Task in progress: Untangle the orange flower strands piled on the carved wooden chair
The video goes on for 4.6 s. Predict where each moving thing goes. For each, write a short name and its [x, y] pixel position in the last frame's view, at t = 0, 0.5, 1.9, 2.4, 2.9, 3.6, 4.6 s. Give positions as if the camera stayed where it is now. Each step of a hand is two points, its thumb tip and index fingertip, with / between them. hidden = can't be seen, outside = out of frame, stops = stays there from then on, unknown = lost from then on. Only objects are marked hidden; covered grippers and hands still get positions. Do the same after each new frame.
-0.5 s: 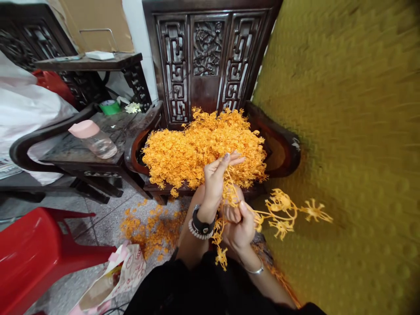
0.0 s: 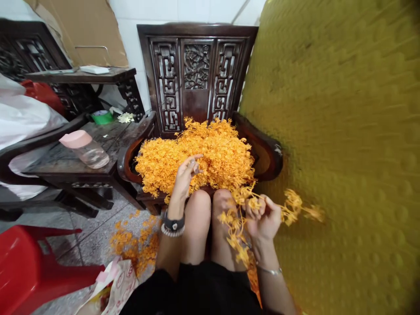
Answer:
orange flower strand: [256, 210] [234, 203] [214, 211] [210, 211] [215, 226] [216, 215] [217, 211]
left hand: [195, 158]/[200, 155] [218, 187]/[218, 190] [190, 174]/[193, 190] [212, 177]/[207, 189] [180, 166]/[185, 167] [200, 171]/[200, 184] [219, 181]/[215, 193]
right hand: [267, 196]/[263, 214] [238, 184]/[231, 192] [221, 192]/[217, 199] [211, 193]/[213, 203] [224, 190]/[220, 202] [216, 196]/[213, 213] [223, 179]/[222, 187]

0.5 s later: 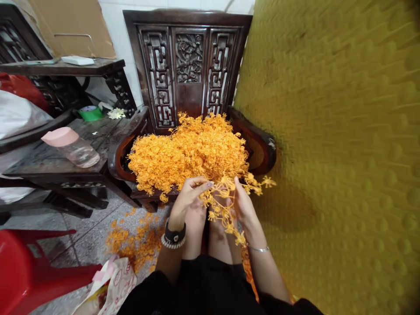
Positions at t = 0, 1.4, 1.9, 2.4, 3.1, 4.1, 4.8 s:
orange flower strand: [228, 198] [208, 206] [205, 207] [210, 221] [210, 210] [211, 206] [205, 191]
left hand: [212, 182]/[212, 185] [183, 170]/[187, 186] [206, 172]/[201, 184] [173, 162]/[178, 162] [193, 166]/[194, 179] [213, 176]/[209, 188] [194, 177]/[199, 173]
right hand: [232, 179]/[226, 186] [215, 187]/[211, 194] [205, 188]/[207, 199] [218, 185]/[214, 197] [209, 192]/[207, 208] [217, 174]/[216, 182] [227, 173]/[215, 186]

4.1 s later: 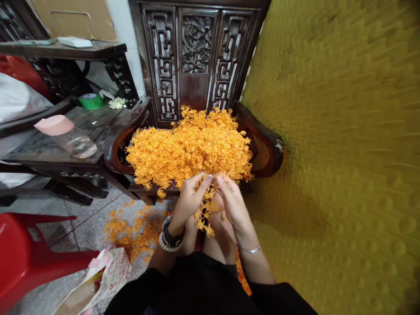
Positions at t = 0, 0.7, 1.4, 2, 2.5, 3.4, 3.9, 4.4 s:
orange flower strand: [207, 208] [201, 193] [232, 187] [212, 219] [215, 219] [220, 213] [208, 201] [192, 214]
left hand: [211, 177]/[207, 189] [191, 176]/[198, 172] [166, 189]/[170, 175] [221, 194]/[211, 196] [205, 205]/[201, 215] [223, 204]/[219, 202] [201, 182]/[201, 199] [188, 195]/[191, 215]
right hand: [216, 175]/[215, 184] [227, 176]/[212, 188] [311, 155]/[299, 186] [241, 156]/[248, 178] [248, 149]/[256, 162] [238, 137]/[232, 153] [204, 196]/[199, 182] [198, 178]/[203, 190]

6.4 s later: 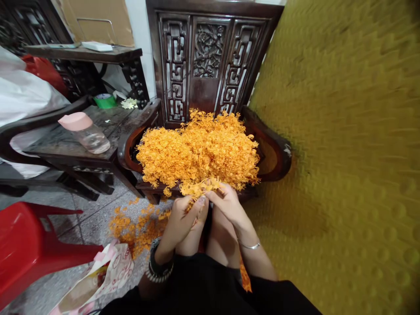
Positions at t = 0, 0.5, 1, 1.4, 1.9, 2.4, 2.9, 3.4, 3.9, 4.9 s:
orange flower strand: [199, 189] [244, 179] [213, 210] [231, 193] [255, 177] [214, 189] [220, 184] [224, 182] [235, 191] [225, 251]
left hand: [201, 198]/[200, 211] [193, 218]/[195, 232] [196, 188]/[208, 195] [219, 203]/[219, 217] [190, 190]/[197, 189] [219, 185]/[219, 183] [219, 191]/[214, 207] [222, 195]/[215, 216] unknown
right hand: [205, 191]/[205, 191] [261, 160]/[257, 175] unknown

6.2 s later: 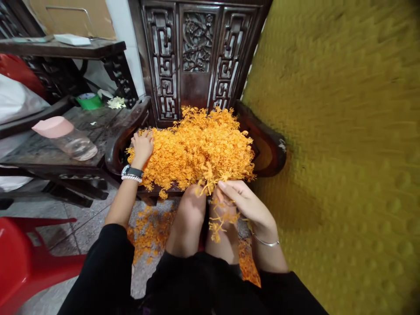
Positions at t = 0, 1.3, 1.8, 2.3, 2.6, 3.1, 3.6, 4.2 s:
orange flower strand: [215, 197] [225, 207] [215, 207] [202, 205] [208, 211] [202, 210] [217, 236] [221, 199]
left hand: [152, 137]/[151, 131] [166, 131]/[176, 130] [215, 184]/[215, 192] [181, 164]/[189, 174] [148, 150]/[159, 160] [202, 193]/[179, 196] [97, 141]/[121, 151] [129, 178]/[155, 199]
right hand: [220, 182]/[224, 204] [219, 192]/[215, 207] [211, 197]/[208, 207] [200, 209]/[202, 225] [209, 201]/[208, 217] [203, 206]/[208, 219] [220, 216]/[226, 230] [208, 197]/[207, 187]

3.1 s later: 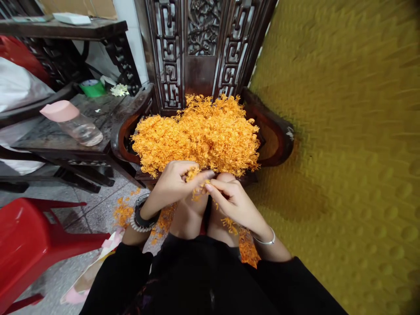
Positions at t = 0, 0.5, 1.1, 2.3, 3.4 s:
orange flower strand: [207, 191] [220, 216] [226, 182] [219, 206] [248, 171]
left hand: [207, 173]/[184, 178] [105, 121]/[128, 133] [137, 154]/[161, 179] [219, 178]/[219, 189] [157, 179]/[164, 198]
right hand: [207, 188]/[212, 200] [224, 197]/[229, 211] [212, 180]/[212, 171] [240, 160]/[216, 173] [293, 130]/[257, 125]

